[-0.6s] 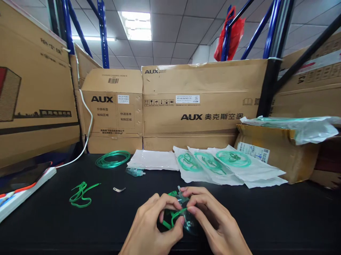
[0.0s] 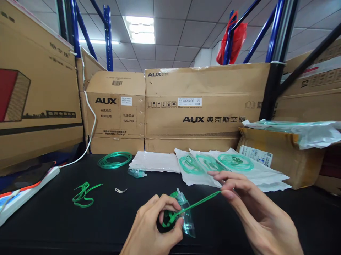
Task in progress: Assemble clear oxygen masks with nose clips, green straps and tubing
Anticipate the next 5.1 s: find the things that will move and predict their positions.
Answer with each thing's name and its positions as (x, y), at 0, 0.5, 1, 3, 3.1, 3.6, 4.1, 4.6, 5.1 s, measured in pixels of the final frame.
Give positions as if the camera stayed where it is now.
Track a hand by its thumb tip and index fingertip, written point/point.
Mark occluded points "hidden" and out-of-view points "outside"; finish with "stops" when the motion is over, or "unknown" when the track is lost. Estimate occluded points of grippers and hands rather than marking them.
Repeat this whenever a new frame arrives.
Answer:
clear oxygen mask: (183, 212) (184, 202) (211, 190) (199, 209) (199, 211) (199, 213) (200, 213) (201, 214) (217, 211)
green elastic strap: (186, 209) (179, 220) (185, 203) (171, 214) (171, 215) (171, 216) (171, 217) (171, 218) (189, 218)
coil of green tubing: (115, 159) (115, 159) (115, 159) (119, 157) (119, 157) (119, 158) (119, 158) (113, 143) (152, 147)
left hand: (175, 218)/(179, 211) (179, 213)/(177, 205) (155, 211)/(156, 213) (121, 164)/(122, 160) (121, 164)/(122, 161) (122, 160)/(122, 157) (124, 162)/(123, 160) (118, 144)/(117, 142) (152, 158)/(150, 165)
right hand: (221, 188)/(220, 193) (187, 203)/(186, 199) (213, 187)/(210, 178) (196, 221)/(190, 198) (196, 220)/(189, 198) (195, 220)/(189, 199) (196, 220)/(189, 199) (195, 220)/(189, 200) (213, 218)/(204, 200)

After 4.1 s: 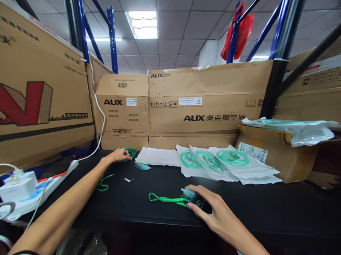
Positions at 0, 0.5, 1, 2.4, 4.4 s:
clear oxygen mask: (193, 198) (193, 198) (206, 196) (220, 188) (194, 198)
green elastic strap: (169, 200) (169, 200) (184, 201) (222, 196) hidden
coil of green tubing: (126, 153) (121, 141) (153, 145) (164, 187) (165, 186)
left hand: (131, 157)/(130, 155) (126, 141)/(124, 139) (155, 154)/(153, 159) (163, 197)/(164, 198) (173, 194)/(177, 194)
right hand: (189, 203)/(185, 187) (189, 202)/(185, 188) (203, 201)/(198, 188) (167, 179)/(168, 173) (185, 206)/(182, 196)

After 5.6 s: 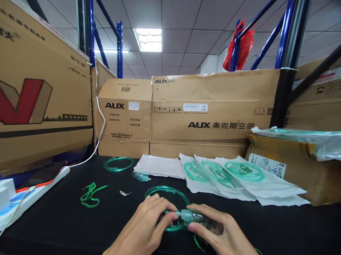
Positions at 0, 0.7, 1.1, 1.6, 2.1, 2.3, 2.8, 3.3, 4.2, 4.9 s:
clear oxygen mask: (198, 220) (201, 226) (202, 226) (201, 227) (201, 231) (201, 230) (202, 231) (200, 229) (200, 227) (201, 231)
green elastic strap: (198, 242) (203, 250) (206, 253) (206, 254) outside outside outside outside outside outside
left hand: (175, 212)/(178, 217) (175, 218)/(181, 222) (175, 217)/(182, 221) (176, 220)/(183, 221) (172, 221)/(182, 227) (173, 220)/(181, 225) (173, 220)/(182, 230) (174, 220)/(181, 228) (172, 217)/(181, 222) (171, 221)/(180, 228)
right hand: (188, 223)/(183, 210) (191, 231)/(186, 217) (189, 228)/(186, 219) (189, 231)/(187, 221) (187, 237)/(188, 229) (186, 235)/(186, 226) (186, 233)/(186, 225) (187, 233)/(185, 223) (188, 229)/(190, 225) (187, 237)/(187, 229)

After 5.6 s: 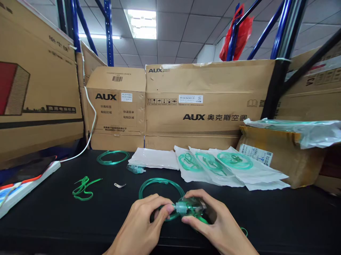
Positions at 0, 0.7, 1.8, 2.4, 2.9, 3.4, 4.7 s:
green elastic strap: (202, 221) (198, 220) (197, 236) (196, 231) (195, 233) (200, 218) (194, 230)
left hand: (170, 205)/(175, 214) (170, 207)/(175, 214) (170, 208)/(173, 205) (166, 202)/(174, 209) (166, 204)/(173, 211) (171, 205)/(174, 213) (167, 208)/(173, 218)
right hand: (183, 216)/(184, 200) (180, 222)/(183, 206) (181, 218)/(182, 207) (181, 214)/(180, 206) (179, 215)/(178, 205) (182, 214)/(182, 198) (178, 219)/(183, 208)

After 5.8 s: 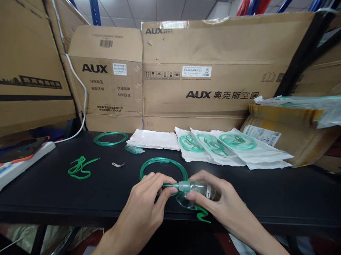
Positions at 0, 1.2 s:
right hand: (184, 191)/(189, 189) (180, 196)/(186, 191)

